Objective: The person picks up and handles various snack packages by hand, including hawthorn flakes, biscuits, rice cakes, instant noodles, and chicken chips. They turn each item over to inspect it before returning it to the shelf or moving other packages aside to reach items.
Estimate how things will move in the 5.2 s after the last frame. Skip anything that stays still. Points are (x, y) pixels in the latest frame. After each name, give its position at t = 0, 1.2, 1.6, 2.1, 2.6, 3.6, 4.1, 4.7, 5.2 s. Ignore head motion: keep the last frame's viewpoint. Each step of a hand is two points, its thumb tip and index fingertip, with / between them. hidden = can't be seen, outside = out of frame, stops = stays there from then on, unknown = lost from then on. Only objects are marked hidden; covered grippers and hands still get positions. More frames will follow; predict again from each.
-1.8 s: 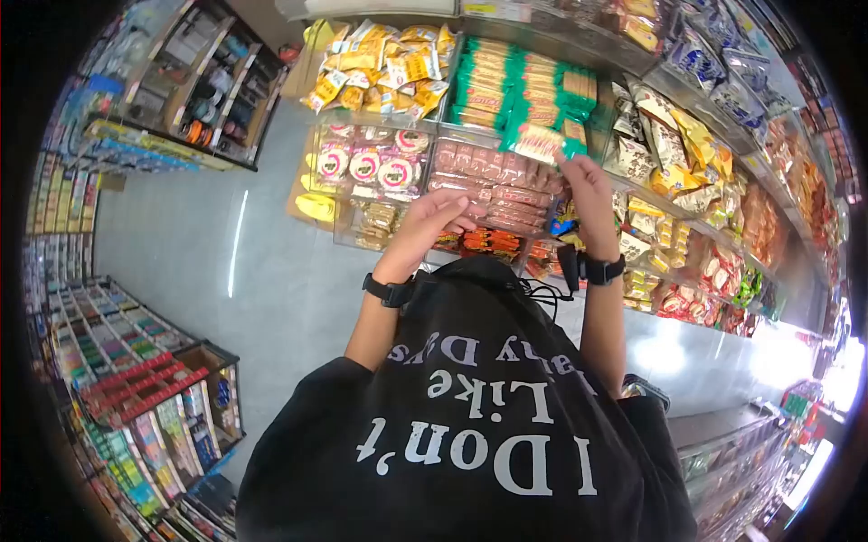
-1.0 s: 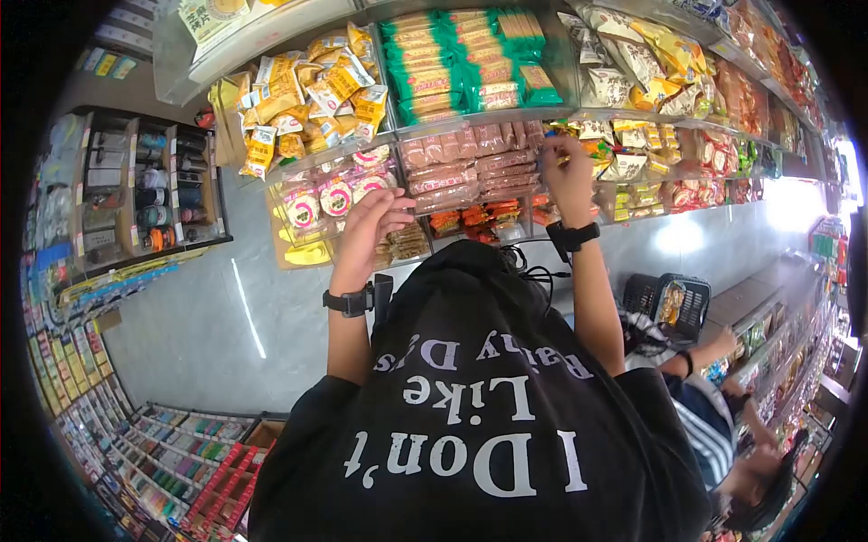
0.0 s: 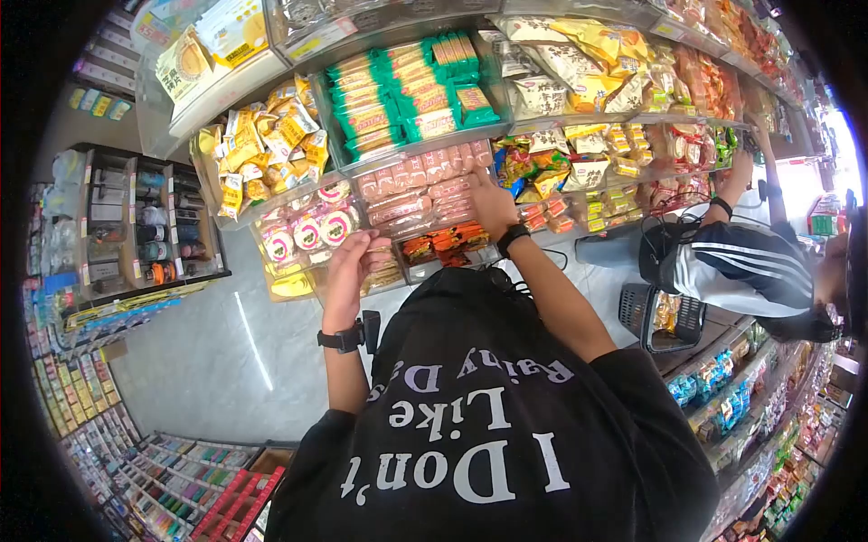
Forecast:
pink hawthorn flakes pack: (453, 187) (573, 198) (605, 195) (599, 184) (590, 191) (611, 177) (662, 106) (668, 100) (667, 101)
left hand: (363, 238)/(374, 234) (553, 195)/(554, 193) (596, 212)/(587, 183) (596, 205)/(592, 181) (589, 199)/(594, 181) (596, 213)/(593, 187) (582, 214)/(578, 192) (525, 216)/(528, 205) (509, 222)/(514, 216)
right hand: (478, 198)/(473, 178) (591, 240)/(573, 220) (612, 242)/(599, 221) (602, 229)/(610, 197) (600, 227)/(602, 200) (598, 231)/(587, 209) (638, 154)/(621, 138) (661, 117)/(639, 98) (644, 121)/(631, 113)

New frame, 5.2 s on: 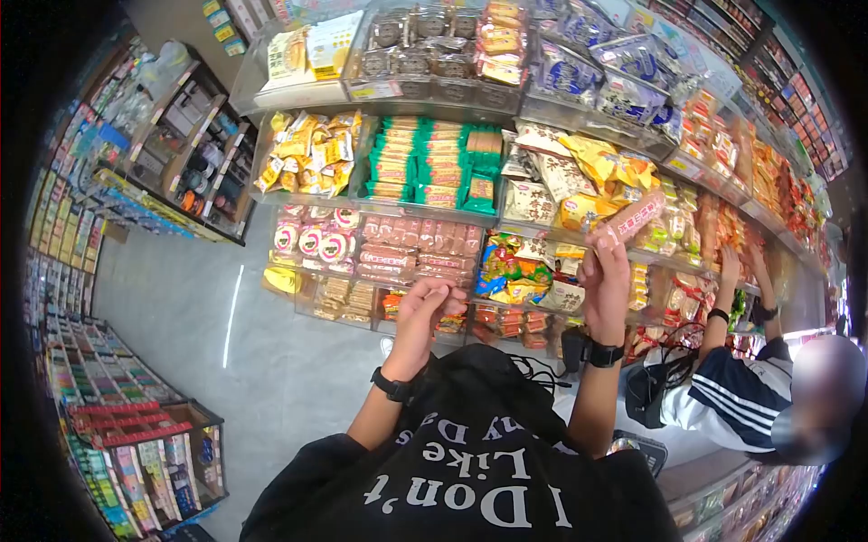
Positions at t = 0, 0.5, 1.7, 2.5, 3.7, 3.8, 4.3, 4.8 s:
pink hawthorn flakes pack: (629, 220) (491, 253) (439, 260) stops
left hand: (442, 288)/(450, 286) (439, 281)/(442, 265) (341, 273)/(348, 272) (348, 265)/(356, 263) (369, 285)/(371, 283) stops
right hand: (605, 239)/(598, 230) (508, 290)/(502, 289) (465, 265)/(464, 271) (466, 271)/(475, 258) (465, 279)/(466, 274) (465, 278)/(466, 271) (464, 272)/(468, 265) (464, 268)/(470, 267)

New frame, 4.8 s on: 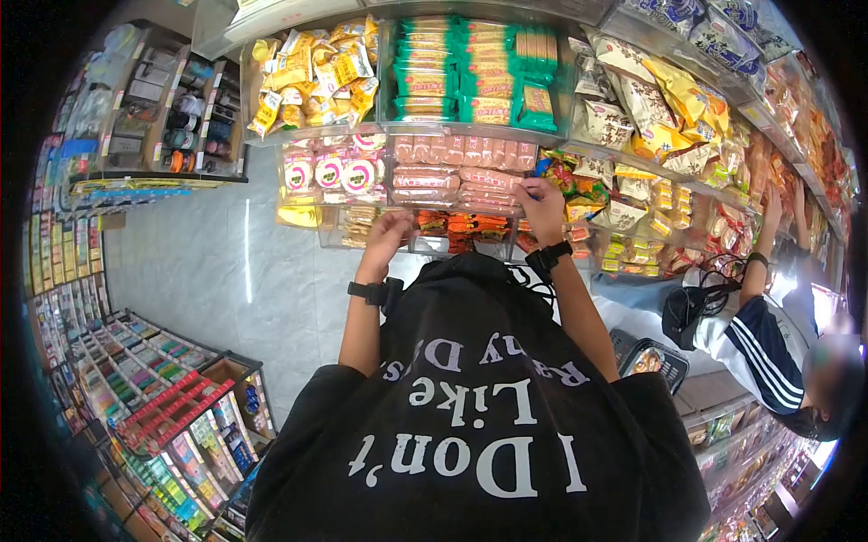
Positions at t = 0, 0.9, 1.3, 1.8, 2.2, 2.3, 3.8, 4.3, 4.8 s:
green-edged biscuit pack: (537, 103) (537, 103) (536, 98) (537, 97) (460, 169) (455, 175) (408, 170) (463, 125) (488, 107)
left hand: (408, 219)/(410, 216) (395, 215)/(400, 211) (384, 204)/(391, 200) (369, 192)/(378, 186) (418, 178)/(432, 174) (430, 176)/(439, 176) (390, 171)/(385, 183) (452, 128)/(460, 127) (463, 100)/(460, 91)
right hand: (517, 188)/(523, 186) (517, 183)/(521, 182) (531, 106)/(541, 103) (511, 109)/(542, 99) (443, 184)/(473, 152) (436, 192)/(466, 161) (522, 111)/(536, 107) (463, 155)/(475, 119) (520, 109)/(532, 109)

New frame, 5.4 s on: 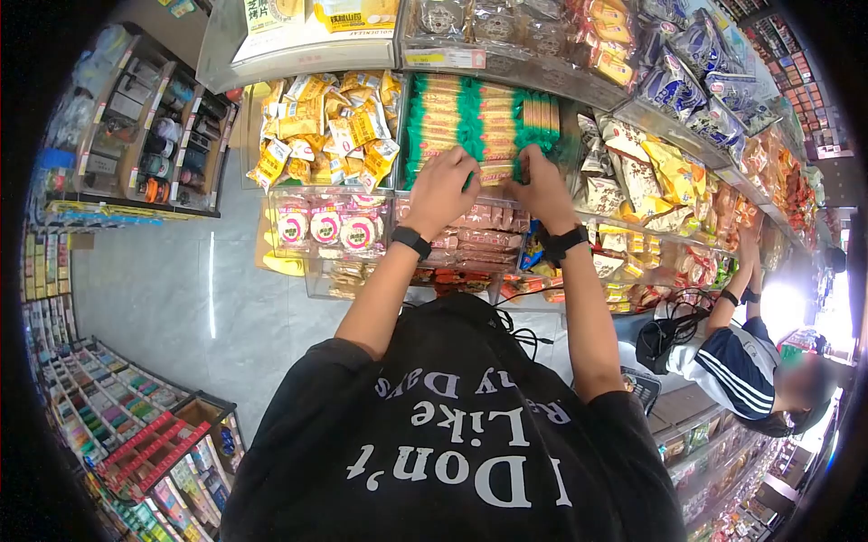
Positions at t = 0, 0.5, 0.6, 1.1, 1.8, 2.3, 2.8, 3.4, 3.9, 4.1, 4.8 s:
green-edged biscuit pack: hidden hidden hidden (539, 164) (455, 180) (457, 179) (560, 166) (543, 162) stops
yellow and white rice cake pack: (380, 160) (380, 160) (380, 160) (380, 160) (380, 160) (380, 160) (380, 160) (380, 160) (380, 160) (382, 157) (462, 250)
left hand: (474, 176)/(473, 173) (446, 179)/(442, 171) (448, 180)/(444, 172) (451, 183)/(446, 172) (436, 200)/(433, 188) (432, 196)/(429, 164) (437, 199)/(440, 183) (386, 236)/(386, 228) (358, 215)/(340, 200) (395, 188)/(370, 168) (435, 255)/(438, 251)
right hand: (509, 183)/(522, 156) (528, 180)/(530, 164) (524, 181)/(527, 166) (545, 175)/(558, 182) (443, 191)/(452, 185) (467, 185)/(475, 173) (559, 174)/(573, 166) (526, 178)/(547, 168) (527, 190)/(549, 164) (530, 211)/(549, 181) (448, 250)/(451, 226)

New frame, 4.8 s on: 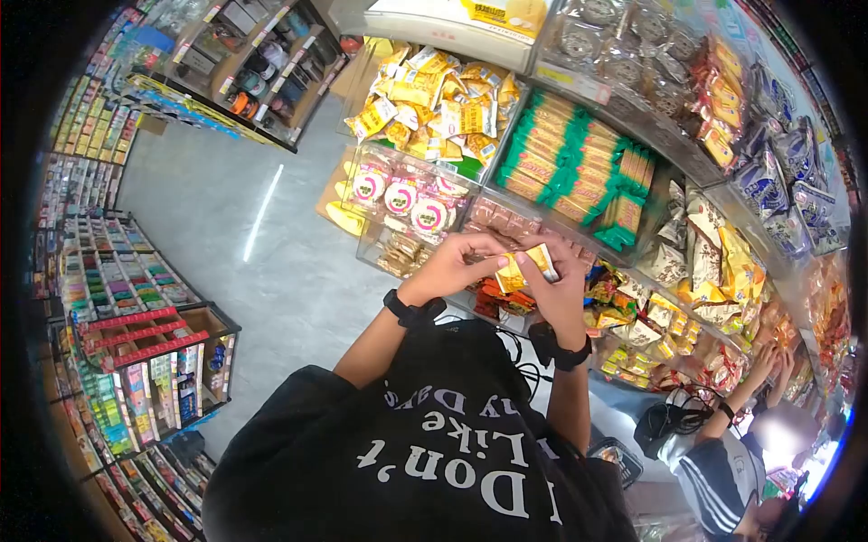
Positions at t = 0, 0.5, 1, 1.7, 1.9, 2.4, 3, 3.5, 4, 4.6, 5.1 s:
yellow and white rice cake pack: (526, 267) (427, 230) (391, 228) (386, 201) (379, 169) (371, 155) (370, 144) (381, 105) (419, 116) hidden hidden
yellow and white rice cake pack: (471, 119) (471, 119) (470, 122) (443, 110) (450, 115) (466, 98) (465, 103) (465, 105) hidden hidden hidden
left hand: (502, 261)/(505, 259) (398, 223)/(404, 217) (370, 219)/(368, 213) (370, 191)/(367, 187) (363, 159)/(358, 152) (357, 139)/(353, 139) (355, 133)/(352, 135) (361, 96)/(364, 94) (414, 120)/(418, 107) (386, 125)/(384, 86) (388, 100)/(381, 78)
right hand: (516, 261)/(526, 240) (401, 230)/(415, 216) (462, 169)/(474, 157) (435, 133)/(431, 94) (440, 131)/(434, 93) (462, 106)/(468, 87) (473, 138)/(469, 115) (475, 137)/(473, 120) (471, 160)/(473, 155) (461, 167)/(470, 160) (426, 140)/(444, 135)

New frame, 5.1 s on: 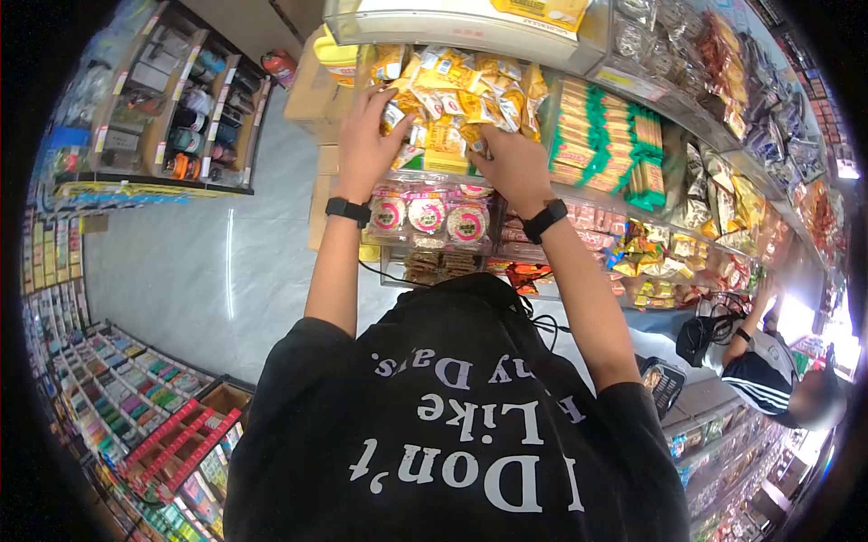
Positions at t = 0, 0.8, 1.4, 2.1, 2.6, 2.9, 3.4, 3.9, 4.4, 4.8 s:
left hand: (411, 116)/(393, 91) (405, 115)/(392, 90) (418, 139)/(402, 85) (427, 150)/(403, 86) stops
right hand: (469, 154)/(487, 144) (458, 115)/(478, 104) (501, 173)/(502, 158) (509, 172)/(510, 156) (510, 171)/(516, 163) (507, 174)/(514, 167) (507, 175)/(514, 168) (509, 173)/(513, 167) (507, 207)/(519, 181) (511, 210)/(518, 192)

